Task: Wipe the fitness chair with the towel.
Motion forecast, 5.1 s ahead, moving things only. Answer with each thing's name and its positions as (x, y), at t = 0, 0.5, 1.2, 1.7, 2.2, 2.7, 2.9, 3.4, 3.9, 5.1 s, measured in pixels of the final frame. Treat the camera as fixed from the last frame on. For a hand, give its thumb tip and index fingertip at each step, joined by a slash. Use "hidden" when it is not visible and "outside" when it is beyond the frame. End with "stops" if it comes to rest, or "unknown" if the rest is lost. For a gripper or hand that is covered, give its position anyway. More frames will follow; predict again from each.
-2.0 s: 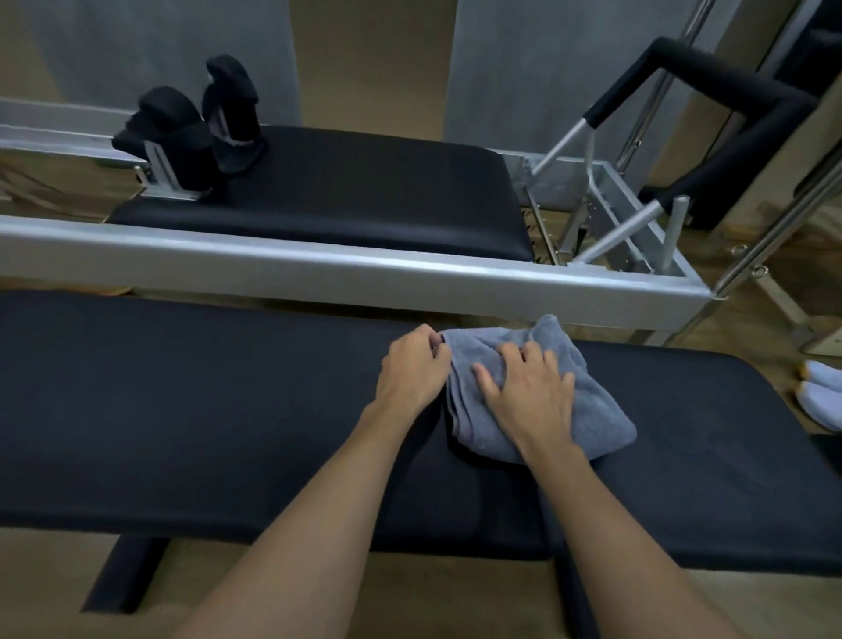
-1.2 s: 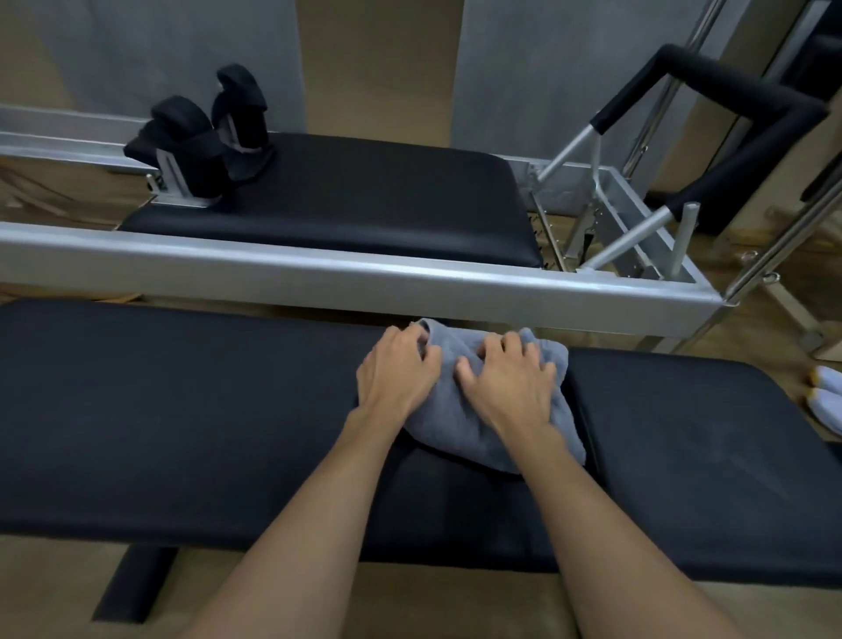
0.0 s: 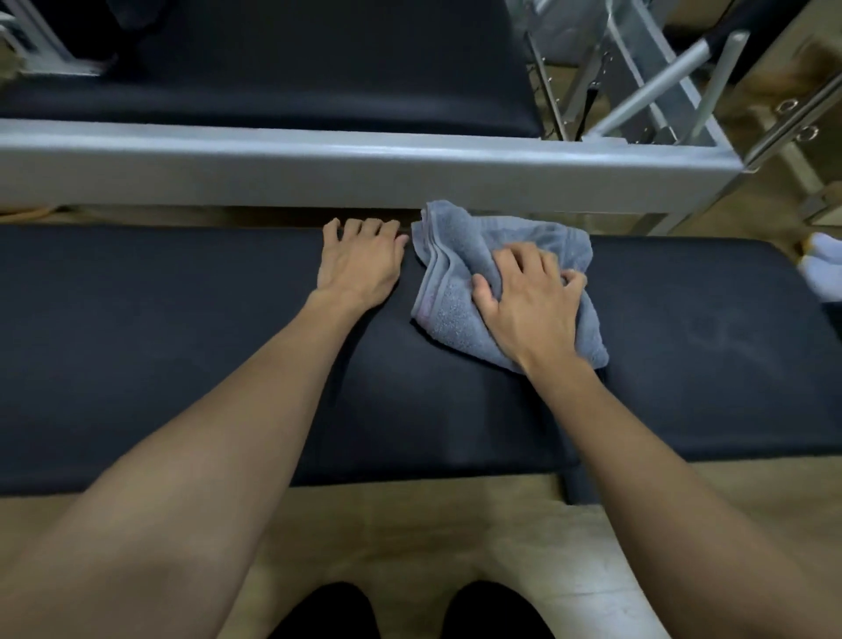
folded gray towel: (508, 287) (501, 405) (410, 319) (361, 327) (316, 278) (231, 387) (232, 261) (192, 289) (133, 421) outside
left hand: (396, 236)/(387, 229) (365, 233)/(358, 253) (286, 239)/(289, 247) (245, 226)/(248, 253) (179, 250)/(190, 243) (135, 242)/(159, 251) (112, 205)/(133, 239) (30, 228)/(70, 235) (27, 279)/(57, 305) outside
right hand: (480, 277)/(497, 269) (463, 391)/(488, 376) (373, 311)/(390, 303) (320, 310)/(348, 307) (280, 273)/(306, 265) (182, 368)/(215, 359) (184, 242)/(219, 239) (138, 295)/(168, 281) (62, 427)/(103, 408) outside

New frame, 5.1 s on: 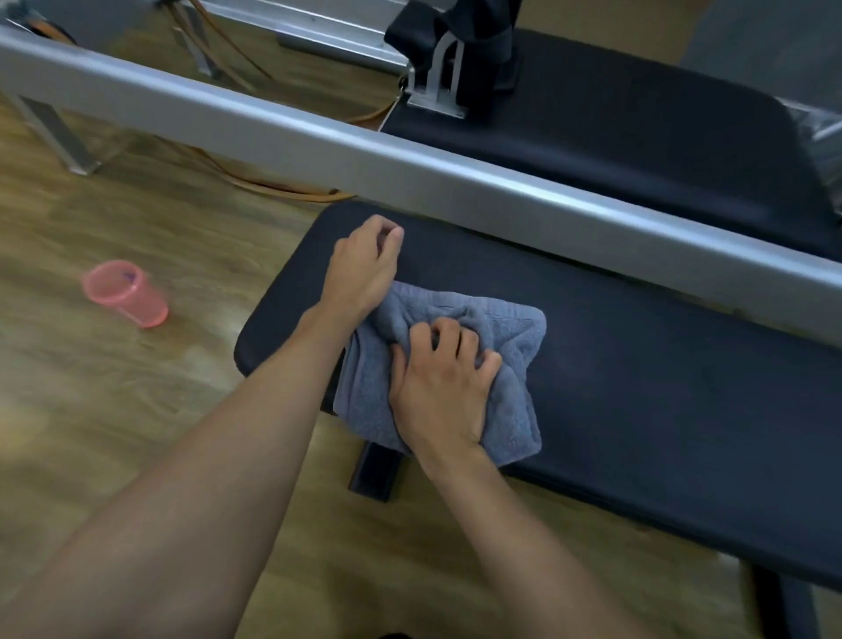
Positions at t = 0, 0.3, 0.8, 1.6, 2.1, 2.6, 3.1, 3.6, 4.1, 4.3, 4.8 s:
folded gray towel: (445, 372) (421, 237) (348, 320) (368, 232) (388, 253) (513, 279) outside outside (745, 451) (601, 388) (375, 309)
left hand: (397, 227)/(398, 236) (360, 188)/(365, 186) (313, 185)/(321, 205) (330, 189)/(338, 206) (350, 221)/(351, 195) (497, 243)/(473, 228) outside/(793, 325) outside (734, 419)/(692, 370) (575, 363)/(552, 325) (333, 290)/(325, 267)
right hand: (408, 346)/(424, 347) (392, 212)/(407, 216) (306, 308)/(322, 311) (330, 221)/(340, 206) (371, 226)/(375, 201) (524, 253)/(509, 242) outside outside (750, 438)/(738, 390) (584, 379)/(590, 350) (345, 300)/(365, 269)

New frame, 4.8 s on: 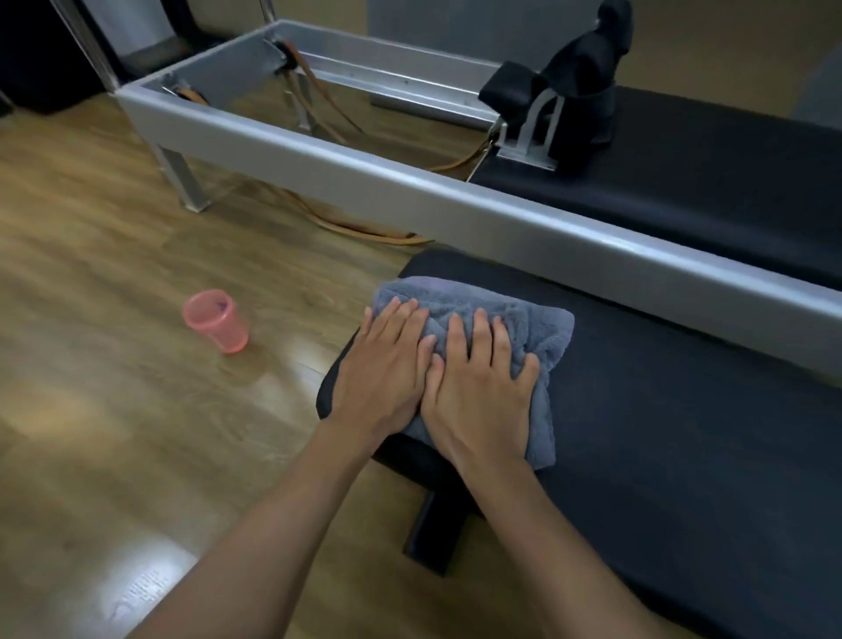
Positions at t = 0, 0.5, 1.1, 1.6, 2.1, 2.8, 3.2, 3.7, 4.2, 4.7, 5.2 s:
folded gray towel: (467, 366) (459, 286) (735, 425) outside outside outside outside outside outside outside outside
left hand: (426, 343)/(415, 317) (415, 258)/(410, 254) (720, 407)/(662, 372) outside outside outside outside outside outside outside outside
right hand: (439, 355)/(459, 322) (428, 268)/(439, 246) (764, 420)/(733, 380) outside outside outside outside outside outside outside outside

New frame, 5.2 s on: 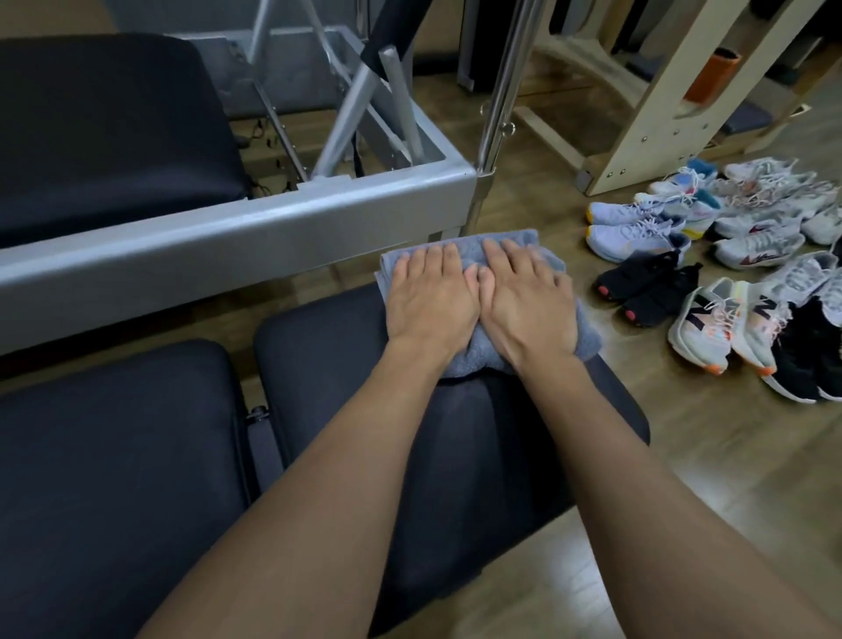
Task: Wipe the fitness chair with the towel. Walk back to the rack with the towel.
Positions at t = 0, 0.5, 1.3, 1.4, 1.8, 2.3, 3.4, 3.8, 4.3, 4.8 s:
folded gray towel: (483, 303) (356, 392) (546, 377) (544, 346) (413, 325) (452, 400) (298, 311) (26, 242) hidden hidden
left hand: (468, 266)/(444, 246) (320, 370)/(292, 323) (554, 347)/(510, 300) (546, 315)/(508, 276) (391, 293)/(355, 267) (443, 386)/(399, 358) (187, 233)/(227, 253) outside unknown
right hand: (483, 266)/(493, 240) (336, 383)/(350, 340) (566, 345)/(563, 312) (561, 314)/(562, 287) (403, 294)/(413, 259) (458, 379)/(454, 338) (362, 212)/(363, 221) outside/(207, 83) unknown

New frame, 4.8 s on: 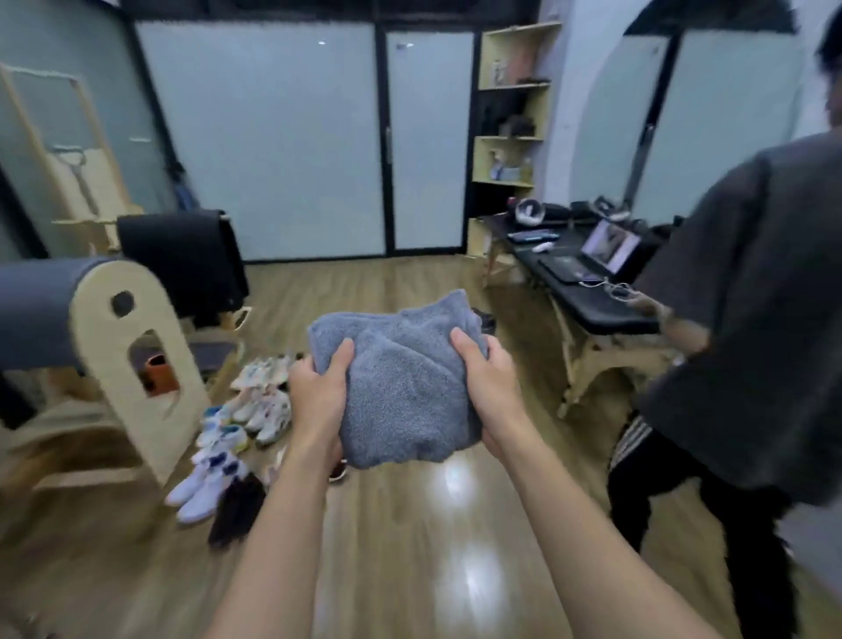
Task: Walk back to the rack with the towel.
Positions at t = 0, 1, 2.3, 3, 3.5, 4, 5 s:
folded gray towel: (403, 381) hidden outside outside outside outside outside
left hand: (352, 341)/(354, 348) outside outside outside outside outside outside

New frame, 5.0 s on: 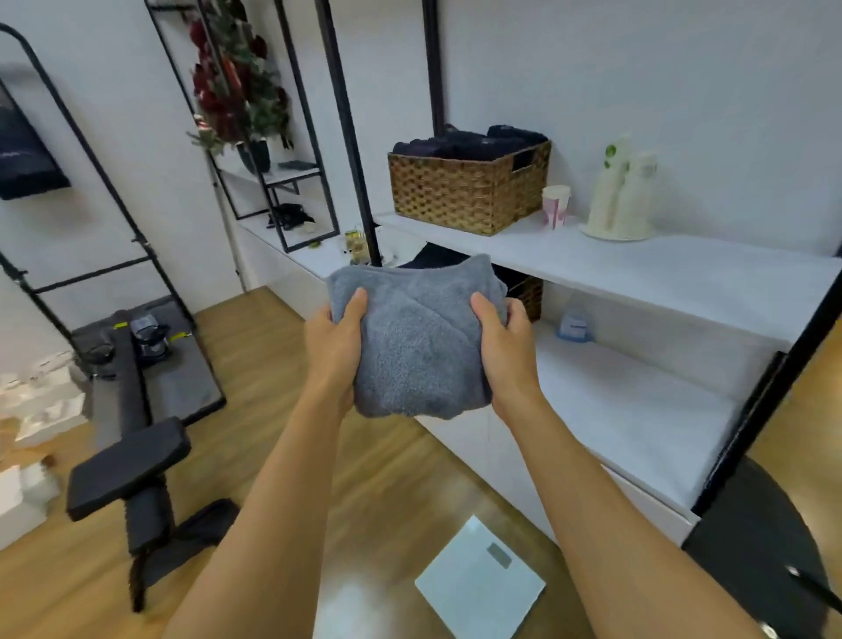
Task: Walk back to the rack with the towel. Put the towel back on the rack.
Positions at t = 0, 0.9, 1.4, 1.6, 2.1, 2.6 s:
folded gray towel: (420, 337) (523, 361) (608, 344) (609, 364) stops
left hand: (362, 289)/(374, 302) (506, 322)/(506, 329) (585, 311)/(584, 314) (590, 346)/(583, 351) (594, 354)/(581, 356) (614, 354)/(615, 348)
right hand: (474, 293)/(476, 307) (561, 349)/(569, 356) (640, 340)/(651, 350) (630, 369)/(640, 379) (639, 367)/(646, 377) (617, 357)/(631, 352)

